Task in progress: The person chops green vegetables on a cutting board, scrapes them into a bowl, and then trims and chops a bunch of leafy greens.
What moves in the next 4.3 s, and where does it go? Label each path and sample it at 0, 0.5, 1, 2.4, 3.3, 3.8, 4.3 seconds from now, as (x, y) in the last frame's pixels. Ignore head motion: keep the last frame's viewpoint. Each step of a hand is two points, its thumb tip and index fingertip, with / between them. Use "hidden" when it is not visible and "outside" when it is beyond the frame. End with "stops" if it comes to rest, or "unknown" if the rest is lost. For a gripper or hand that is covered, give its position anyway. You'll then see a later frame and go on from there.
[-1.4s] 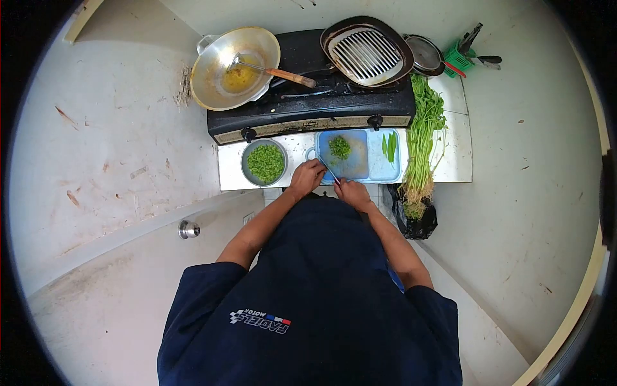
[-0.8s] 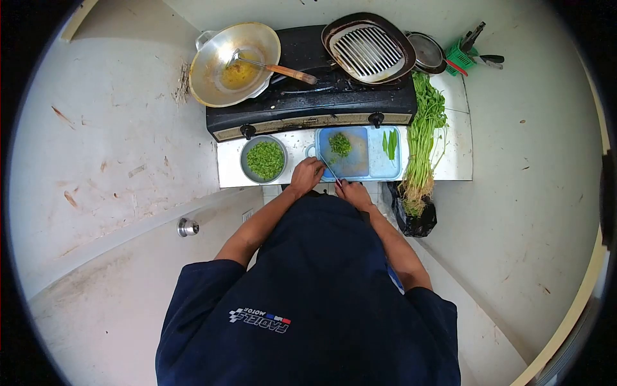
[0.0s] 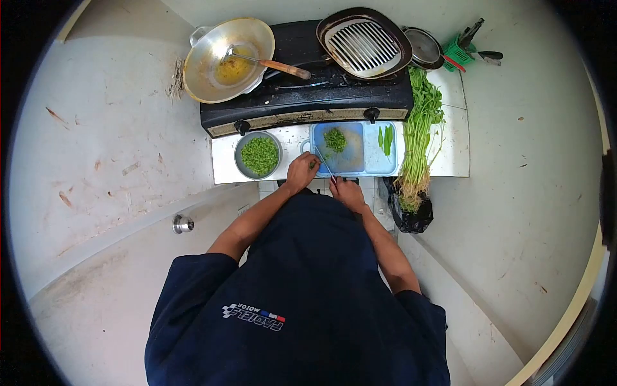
kitchen knife: (327, 165) (326, 170) (326, 168) (340, 159) (333, 165) stops
right hand: (330, 183)/(340, 185) (328, 184)/(338, 186) (330, 183)/(339, 184) (349, 175)/(356, 171) (340, 172)/(346, 171) stops

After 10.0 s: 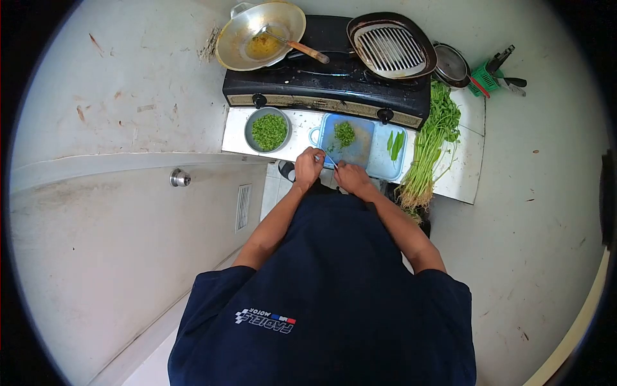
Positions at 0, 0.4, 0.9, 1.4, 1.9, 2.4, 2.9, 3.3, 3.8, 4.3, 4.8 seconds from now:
kitchen knife: (331, 159) (332, 157) (329, 159) (340, 149) (335, 154) (336, 156) (335, 156) (334, 153) (335, 156) (336, 150) (333, 156)

